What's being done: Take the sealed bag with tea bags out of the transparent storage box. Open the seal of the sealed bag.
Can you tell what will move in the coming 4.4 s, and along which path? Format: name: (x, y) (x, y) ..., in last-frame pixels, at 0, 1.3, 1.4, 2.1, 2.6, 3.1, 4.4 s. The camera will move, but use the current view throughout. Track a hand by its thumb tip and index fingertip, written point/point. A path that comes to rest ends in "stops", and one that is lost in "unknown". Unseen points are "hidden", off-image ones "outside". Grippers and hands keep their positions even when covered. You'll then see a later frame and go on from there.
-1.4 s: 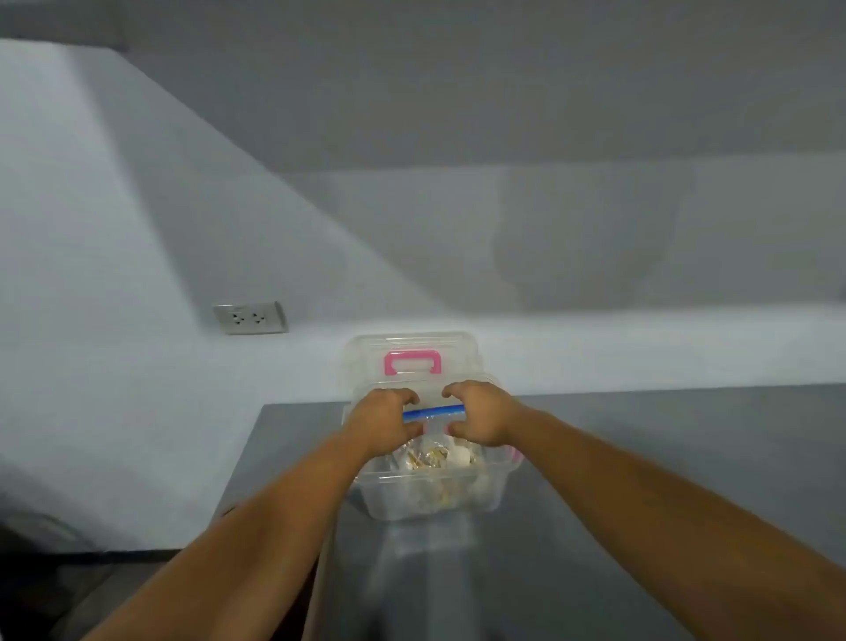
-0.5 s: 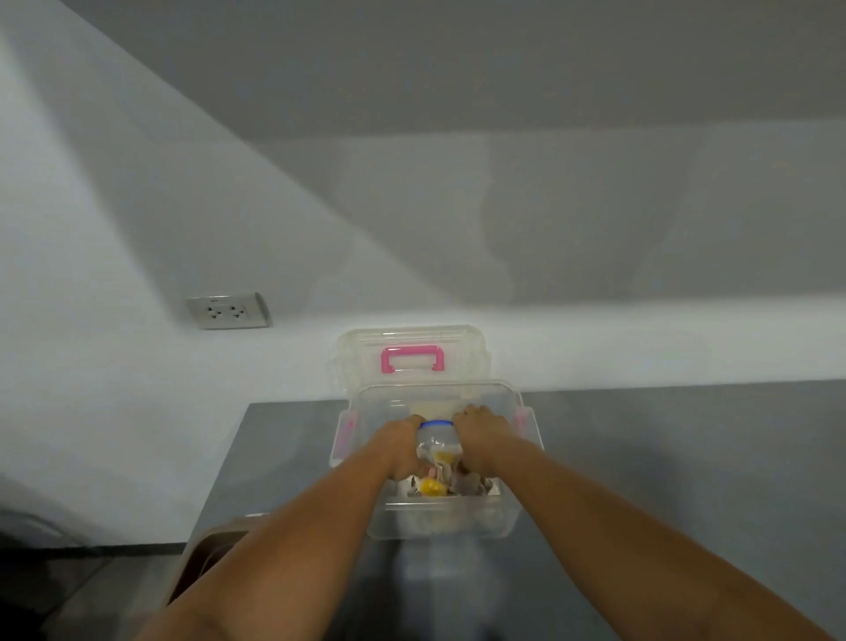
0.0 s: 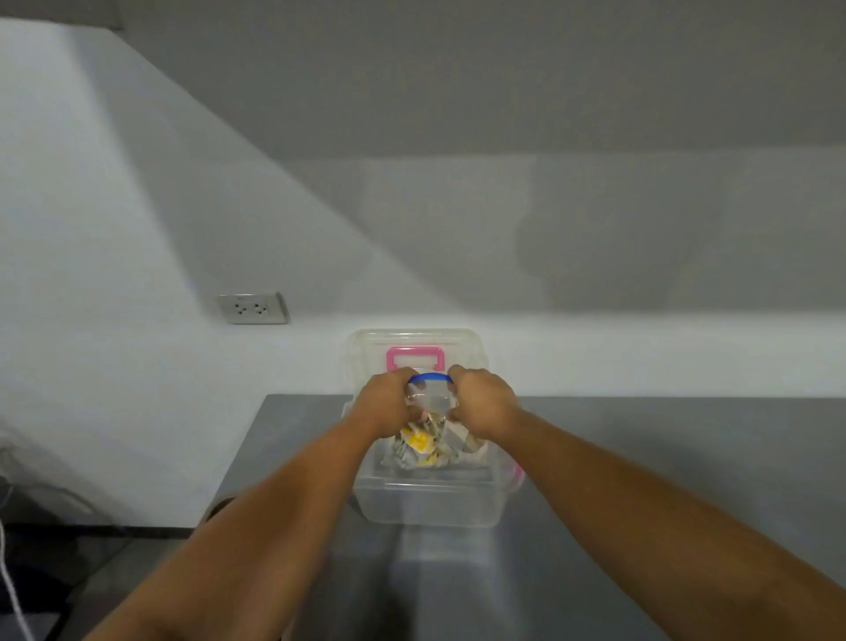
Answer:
clear zip bag with blue seal: (430, 426) (436, 634) outside outside outside outside outside
left hand: (421, 416)/(419, 386) (419, 640)/(415, 561) outside/(413, 573) (352, 640)/(360, 593) (350, 635)/(359, 613) (329, 640)/(335, 630) (426, 586)/(433, 624)
right hand: (449, 411)/(453, 383) (451, 609)/(464, 556) (452, 618)/(463, 568) outside/(437, 623) (353, 636)/(364, 618) (445, 634)/(447, 629) (433, 619)/outside

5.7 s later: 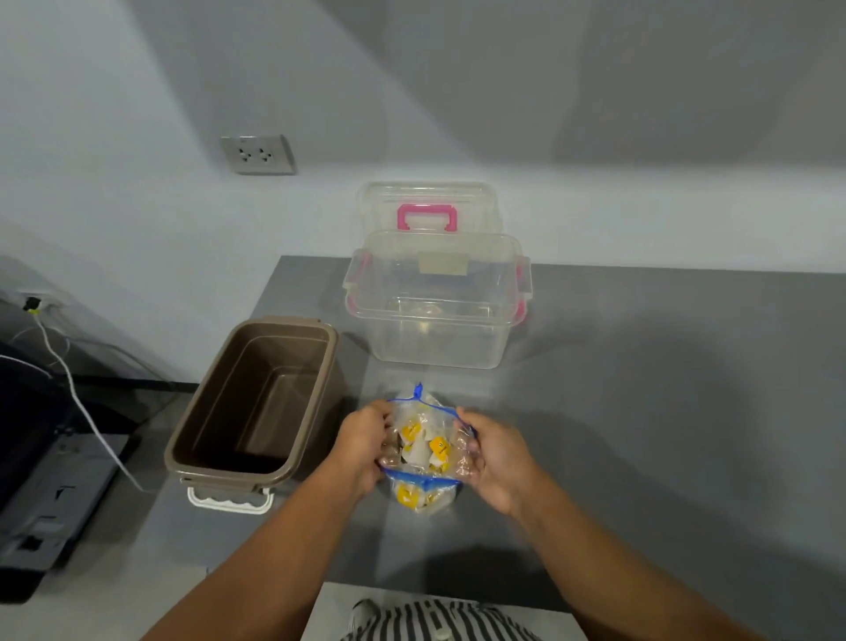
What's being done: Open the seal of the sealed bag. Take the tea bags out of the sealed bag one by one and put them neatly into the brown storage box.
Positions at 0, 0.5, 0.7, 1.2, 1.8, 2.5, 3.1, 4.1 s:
clear zip bag with blue seal: (426, 452) (432, 458) (438, 457) (440, 455) (444, 455) (426, 445) (378, 414) (368, 418)
white tea bag with yellow tag: hidden hidden hidden (438, 448) (437, 441) (419, 433) (289, 347) hidden
left hand: (395, 416)/(388, 422) (404, 406)/(395, 418) (414, 426)/(399, 430) (407, 437)/(413, 431) (437, 444)/(431, 431) (399, 423)/(419, 411) (274, 341)/(283, 334) (298, 360)/(304, 362)
right hand: (457, 421)/(451, 435) (453, 431)/(454, 432) (460, 438)/(455, 436) (459, 430)/(446, 444) (453, 431)/(463, 448) (440, 415)/(442, 426) (406, 401)/(406, 409) (396, 407)/(387, 412)

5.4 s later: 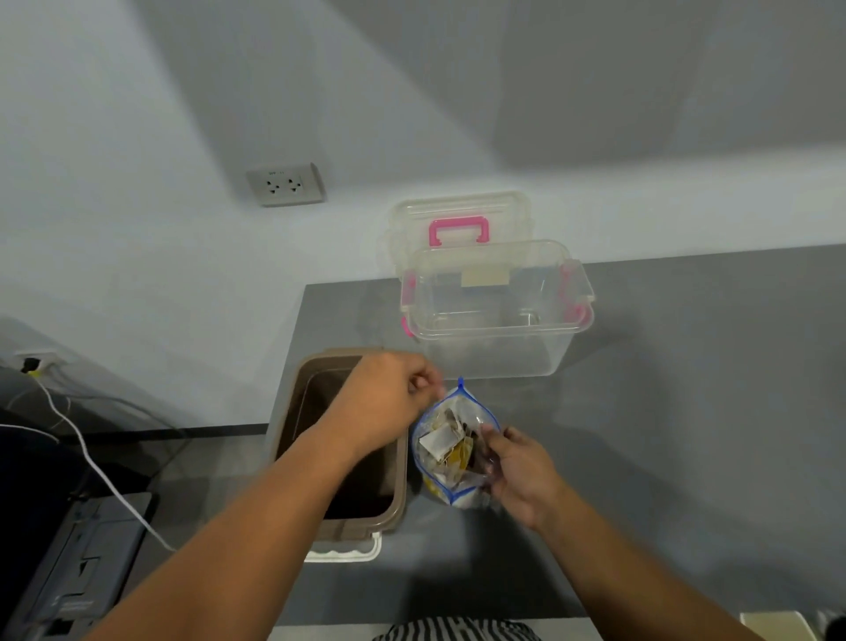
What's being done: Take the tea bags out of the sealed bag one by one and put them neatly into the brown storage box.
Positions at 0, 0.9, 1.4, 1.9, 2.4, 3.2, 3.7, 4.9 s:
clear zip bag with blue seal: (456, 447) (471, 470) (465, 464) (457, 440) (454, 439) (456, 444) (455, 445) (464, 463)
white tea bag with yellow tag: hidden (488, 451) (467, 440) (389, 356) (372, 423) (391, 413) (390, 415) (378, 409)
left hand: (441, 391)/(441, 392) (480, 439)/(481, 438) (473, 425)/(474, 419) (378, 349)/(382, 343) (363, 413)/(372, 417) (366, 399)/(375, 399) (385, 422)/(368, 416) (473, 430)/(486, 428)
right hand: (480, 430)/(480, 441) (497, 439)/(496, 441) (495, 435)/(493, 436) (486, 422)/(482, 431) (487, 424)/(487, 431) (486, 425)/(483, 437) (488, 428)/(487, 439) (493, 436)/(480, 432)

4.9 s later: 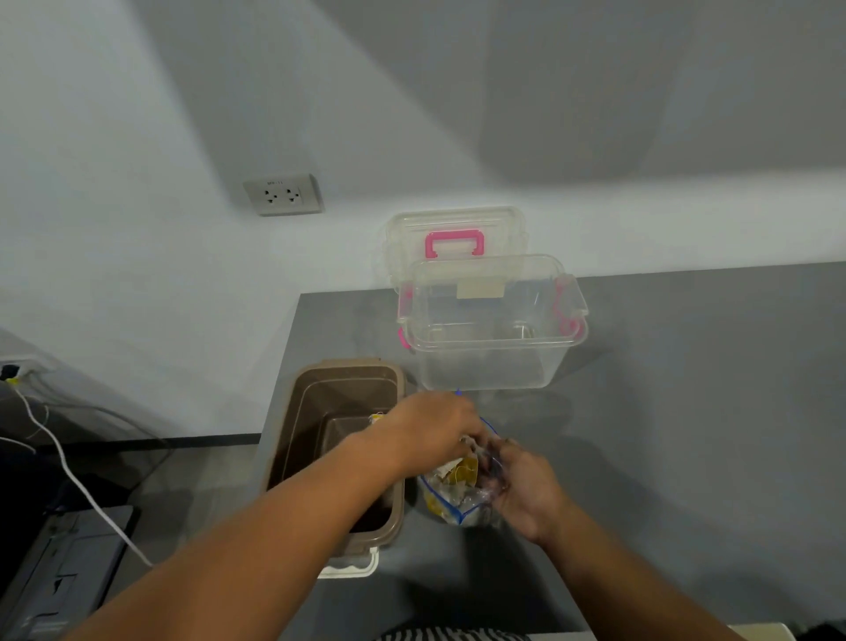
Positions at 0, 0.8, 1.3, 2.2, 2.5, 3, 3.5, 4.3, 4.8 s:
clear zip bag with blue seal: (460, 476) (455, 463) (450, 457) (449, 455) (451, 454) (449, 456) (458, 470) (460, 479) (453, 463)
white tea bag with yellow tag: hidden (456, 416) (364, 397) (384, 426) stops
white tea bag with yellow tag: hidden hidden hidden hidden hidden hidden hidden (464, 442) (386, 380)
left hand: (471, 443)/(483, 441) (442, 410)/(448, 402) (352, 392)/(353, 392) (376, 444)/(363, 432) (378, 441)/(367, 433) (373, 416)/(367, 412) (445, 426)/(446, 428) (470, 430)/(467, 420) (386, 373)/(383, 369)

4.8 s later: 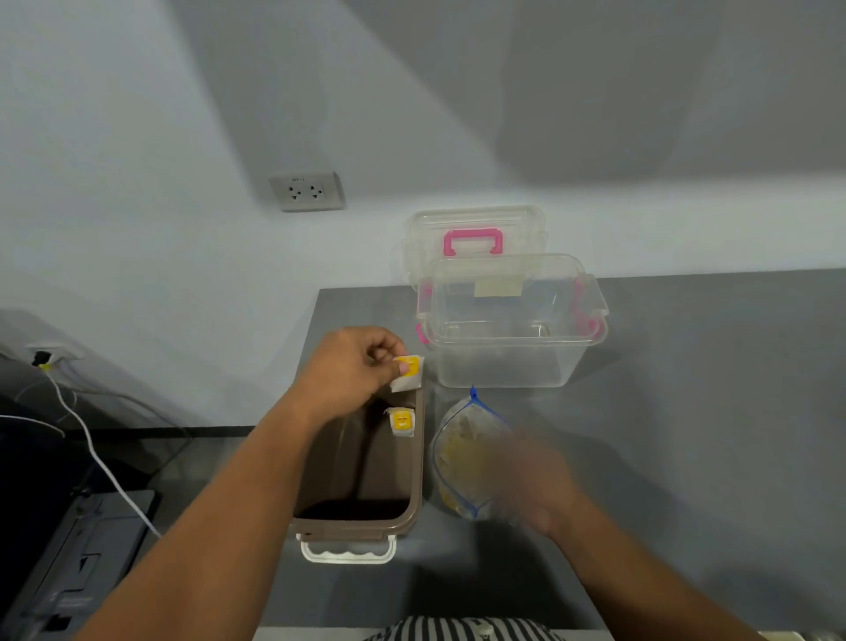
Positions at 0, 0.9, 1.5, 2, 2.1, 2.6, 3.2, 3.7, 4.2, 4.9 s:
clear zip bag with blue seal: (469, 457) (470, 456) (472, 459) (491, 489) (497, 491) (501, 490) (490, 476) (475, 457) (470, 449) (470, 451)
white tea bag with yellow tag: (407, 373) (403, 425) (402, 434) stops
white tea bag with yellow tag: hidden hidden hidden hidden hidden hidden hidden (481, 410) (375, 435) (401, 443)
left hand: (407, 366)/(404, 362) (387, 419)/(394, 423) (402, 391)/(393, 398) (498, 455)/(510, 456) (491, 461)/(505, 467) (488, 481)/(496, 486) (480, 460)/(488, 465) (479, 398)/(484, 391) (374, 426)/(379, 426) (390, 421)/(397, 429)

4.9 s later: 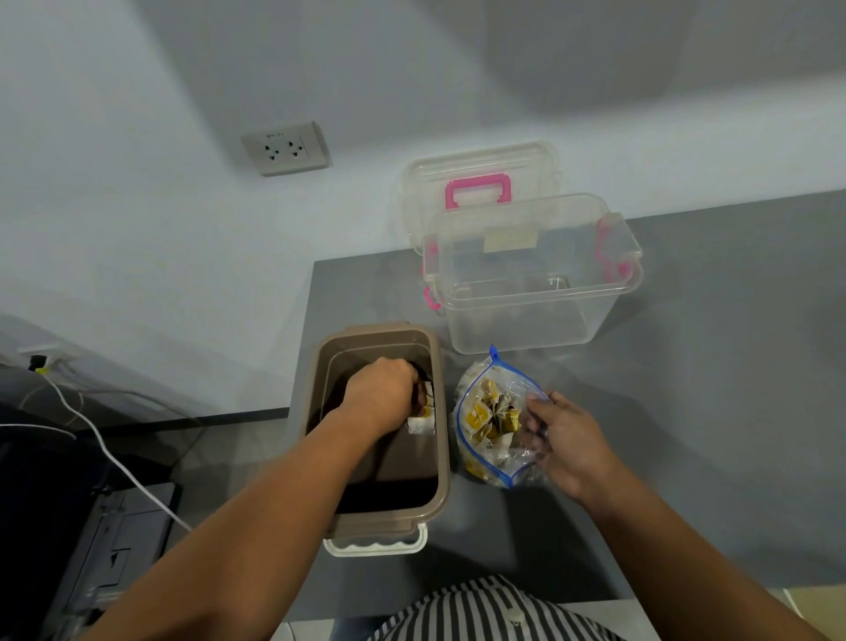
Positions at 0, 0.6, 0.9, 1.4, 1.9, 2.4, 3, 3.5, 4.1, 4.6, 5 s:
clear zip bag with blue seal: (497, 422) (496, 421) (497, 422) (528, 444) (531, 444) (509, 425) (501, 421) stops
white tea bag with yellow tag: hidden hidden hidden hidden hidden (513, 371) (401, 425) (421, 434) (418, 431) (422, 420) (422, 423)
left hand: (406, 397)/(415, 405) (410, 406)/(416, 404) (432, 360)/(429, 359) (512, 419)/(533, 418) (500, 427)/(514, 431) (503, 368)/(503, 362) (394, 418)/(397, 416) (412, 433)/(417, 429) (416, 457)/(408, 439) (425, 439)/(415, 420) (418, 436)/(412, 422)
right hand: (525, 399)/(525, 407) (524, 400)/(525, 409) (523, 400)/(529, 410) (542, 399)/(546, 405) (543, 404)/(545, 410) (531, 394)/(536, 400) (523, 394)/(525, 400) stops

